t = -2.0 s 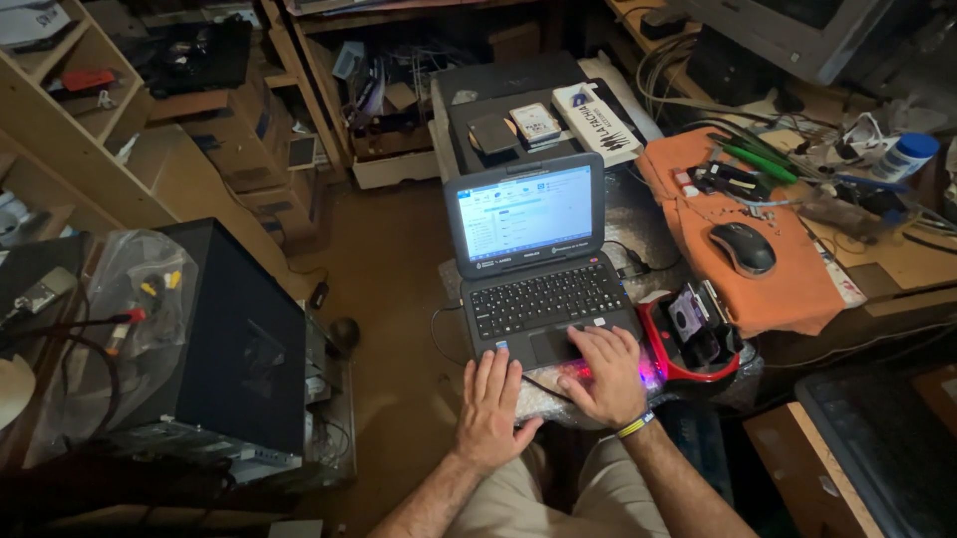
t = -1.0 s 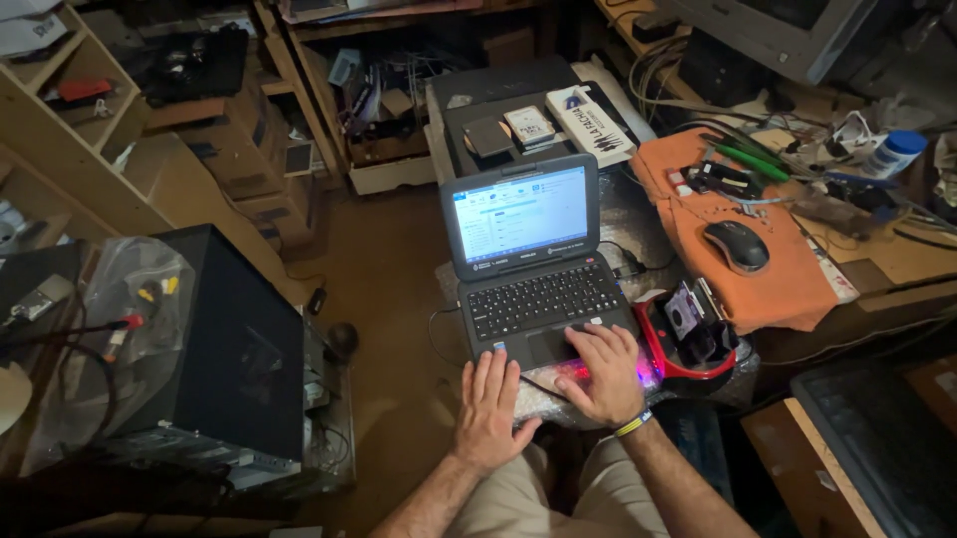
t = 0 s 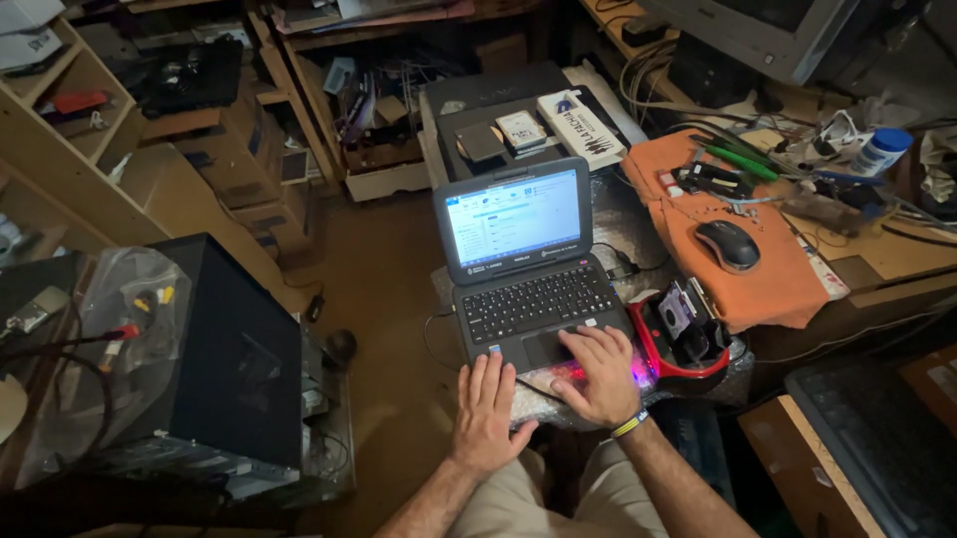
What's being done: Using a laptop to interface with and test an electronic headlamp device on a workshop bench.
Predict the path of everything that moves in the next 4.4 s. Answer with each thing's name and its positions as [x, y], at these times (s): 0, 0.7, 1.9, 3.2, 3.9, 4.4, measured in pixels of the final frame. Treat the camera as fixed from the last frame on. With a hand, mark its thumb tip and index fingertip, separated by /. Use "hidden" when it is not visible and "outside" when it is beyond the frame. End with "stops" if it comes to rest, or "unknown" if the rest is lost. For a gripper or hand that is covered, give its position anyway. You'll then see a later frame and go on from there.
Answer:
left hand: [537, 423]/[511, 367] [536, 423]/[512, 368] [538, 424]/[512, 368] [537, 424]/[512, 367] [580, 423]/[555, 358] [666, 402]/[671, 350]
right hand: [554, 383]/[560, 335] [553, 392]/[554, 341] [587, 374]/[581, 329] [705, 369]/[734, 343] stops

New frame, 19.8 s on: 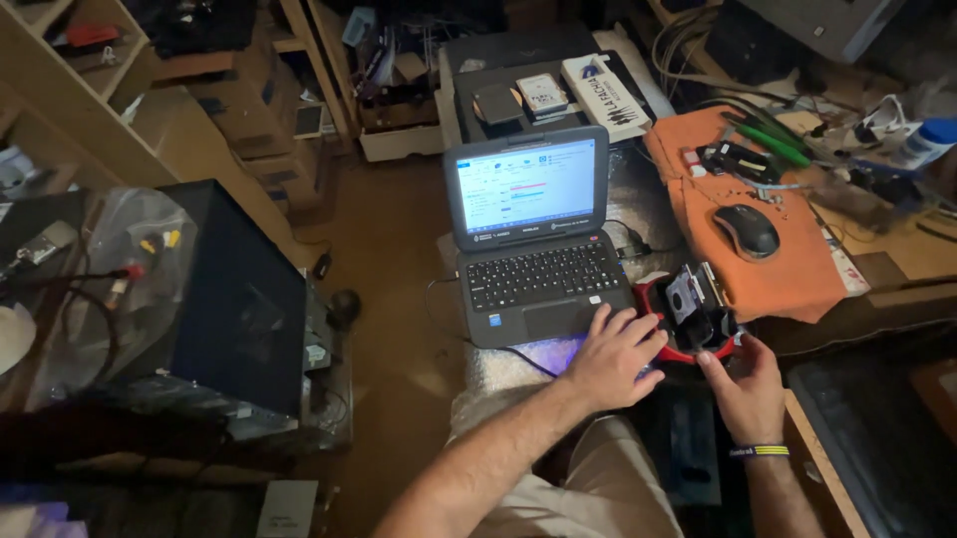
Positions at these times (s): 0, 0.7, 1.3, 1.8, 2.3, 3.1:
left hand: [659, 376]/[663, 335] [554, 398]/[547, 348] [551, 388]/[525, 329] stops
right hand: [702, 356]/[744, 337] [595, 367]/[604, 332] [533, 342]/[538, 308] [533, 340]/[539, 304] [536, 336]/[543, 302] [541, 336]/[545, 309]

